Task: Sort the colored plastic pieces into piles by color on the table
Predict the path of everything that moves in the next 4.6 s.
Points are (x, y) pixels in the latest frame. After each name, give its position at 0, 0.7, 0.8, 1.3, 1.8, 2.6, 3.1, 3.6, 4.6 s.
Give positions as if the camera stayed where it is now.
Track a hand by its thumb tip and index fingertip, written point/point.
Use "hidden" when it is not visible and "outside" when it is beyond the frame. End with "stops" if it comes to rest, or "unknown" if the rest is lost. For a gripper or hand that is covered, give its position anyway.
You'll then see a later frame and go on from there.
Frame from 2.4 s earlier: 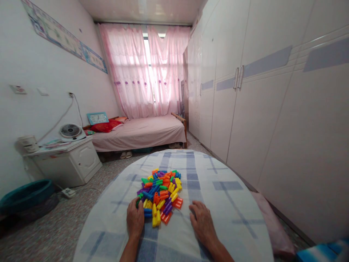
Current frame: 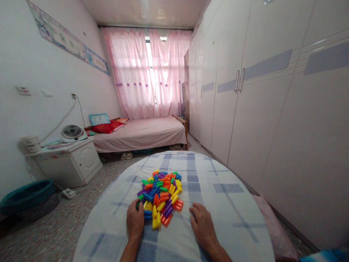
right hand: (194, 217)/(190, 210) (194, 217)/(189, 210) (194, 217)/(190, 211) (194, 217)/(189, 211) (194, 217)/(190, 211) (194, 217)/(190, 211) (194, 217)/(189, 211) (157, 261)/(148, 245) (183, 190)/(182, 182)

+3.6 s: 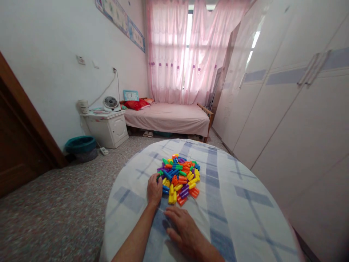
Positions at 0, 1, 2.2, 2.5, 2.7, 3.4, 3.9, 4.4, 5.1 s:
blue plastic piece: (165, 191) (165, 191) (166, 186) (165, 175) (177, 163) hidden hidden hidden hidden
yellow plastic piece: (166, 183) (166, 183) (167, 181) (166, 170) (179, 163) (184, 164) stops
left hand: (160, 178)/(162, 174) (158, 177)/(160, 174) (167, 185)/(168, 179) (169, 174)/(167, 167) (177, 164)/(177, 158) (162, 188)/(161, 175) (167, 182)/(167, 173) (162, 180)/(162, 174) (165, 184)/(168, 178)
right hand: (170, 230)/(165, 214) (202, 181)/(202, 173) (210, 193)/(208, 186) stops

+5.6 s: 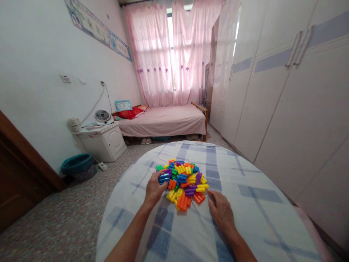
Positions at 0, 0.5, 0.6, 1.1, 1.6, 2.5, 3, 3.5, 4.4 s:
pile of colored plastic pieces: (182, 182) (182, 182) (182, 182) (182, 182) (182, 182) (182, 182) (175, 186) (169, 189) (165, 188)
blue plastic piece: (164, 178) (181, 180) (181, 180) (181, 180) (181, 180) (181, 180) hidden hidden hidden
left hand: (164, 182)/(165, 175) (183, 163)/(180, 157) (181, 166)/(180, 160) (184, 204)/(188, 202) (155, 184)/(157, 180) (153, 182)/(156, 178) stops
right hand: (210, 199)/(207, 192) (211, 200)/(208, 193) (210, 199)/(208, 192) (211, 200)/(207, 193) (211, 189)/(214, 181) (200, 171)/(202, 166) (186, 167)/(186, 166) (178, 174)/(180, 170) (182, 212)/(180, 198)

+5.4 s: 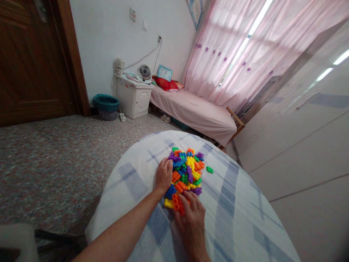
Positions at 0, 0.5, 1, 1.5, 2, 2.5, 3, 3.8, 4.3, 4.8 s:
purple plastic piece: (190, 175) (190, 175) (193, 173) (181, 175) (196, 184) (183, 178) (212, 193) (196, 200) hidden hidden
yellow plastic piece: hidden hidden (195, 157) (173, 163) (168, 159) (177, 166) (181, 173) (194, 158) stops
left hand: (170, 162)/(174, 161) (171, 162)/(174, 161) (174, 164)/(177, 159) (174, 162)/(174, 162) (168, 158)/(168, 161) (179, 164)/(178, 166) (178, 165)/(179, 165) (170, 160)/(175, 159) (165, 158)/(171, 159) (166, 159)/(170, 159)
right hand: (178, 208)/(178, 197) (191, 164)/(195, 164) (198, 162)/(195, 158) (185, 170)/(183, 165) (195, 178)/(192, 175) (182, 174)/(180, 177) (213, 188)/(210, 187) (202, 193)/(204, 183) (165, 206)/(163, 196) (194, 164)/(193, 158)

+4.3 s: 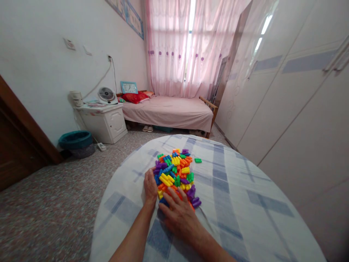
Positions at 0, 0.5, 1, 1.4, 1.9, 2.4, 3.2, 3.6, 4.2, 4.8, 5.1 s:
right hand: (164, 217)/(159, 208) (179, 163)/(177, 159) (182, 151)/(181, 152) (176, 170)/(173, 169) (172, 150)/(171, 150) (171, 169)/(168, 168) (180, 158)/(176, 158) (202, 172)/(200, 169) (197, 207)/(203, 185) (206, 193)/(206, 182) (204, 193)/(202, 182)

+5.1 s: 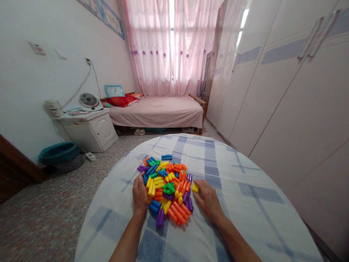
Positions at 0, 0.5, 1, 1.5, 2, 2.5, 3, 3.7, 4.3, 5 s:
pile of colored plastic pieces: (166, 188) (166, 188) (166, 188) (166, 188) (166, 188) (170, 192) (170, 189) (173, 190) stops
small yellow plastic piece: (195, 188) (197, 187) (182, 187) (183, 190) (187, 186) hidden hidden hidden hidden hidden
left hand: (139, 178)/(145, 173) (138, 178)/(145, 175) (138, 178)/(146, 175) (139, 179)/(146, 174) (150, 178)/(149, 172) (181, 177)/(182, 168) (142, 164)/(144, 162) (163, 160)/(165, 157) (162, 187)/(161, 173) unknown
right hand: (196, 193)/(194, 181) (196, 191)/(196, 183) (189, 199)/(186, 185) (185, 206)/(181, 199) (193, 193)/(191, 186) (191, 195)/(191, 182) (193, 191)/(193, 180) (187, 198)/(194, 177) (191, 196)/(194, 177) (187, 201)/(192, 178)

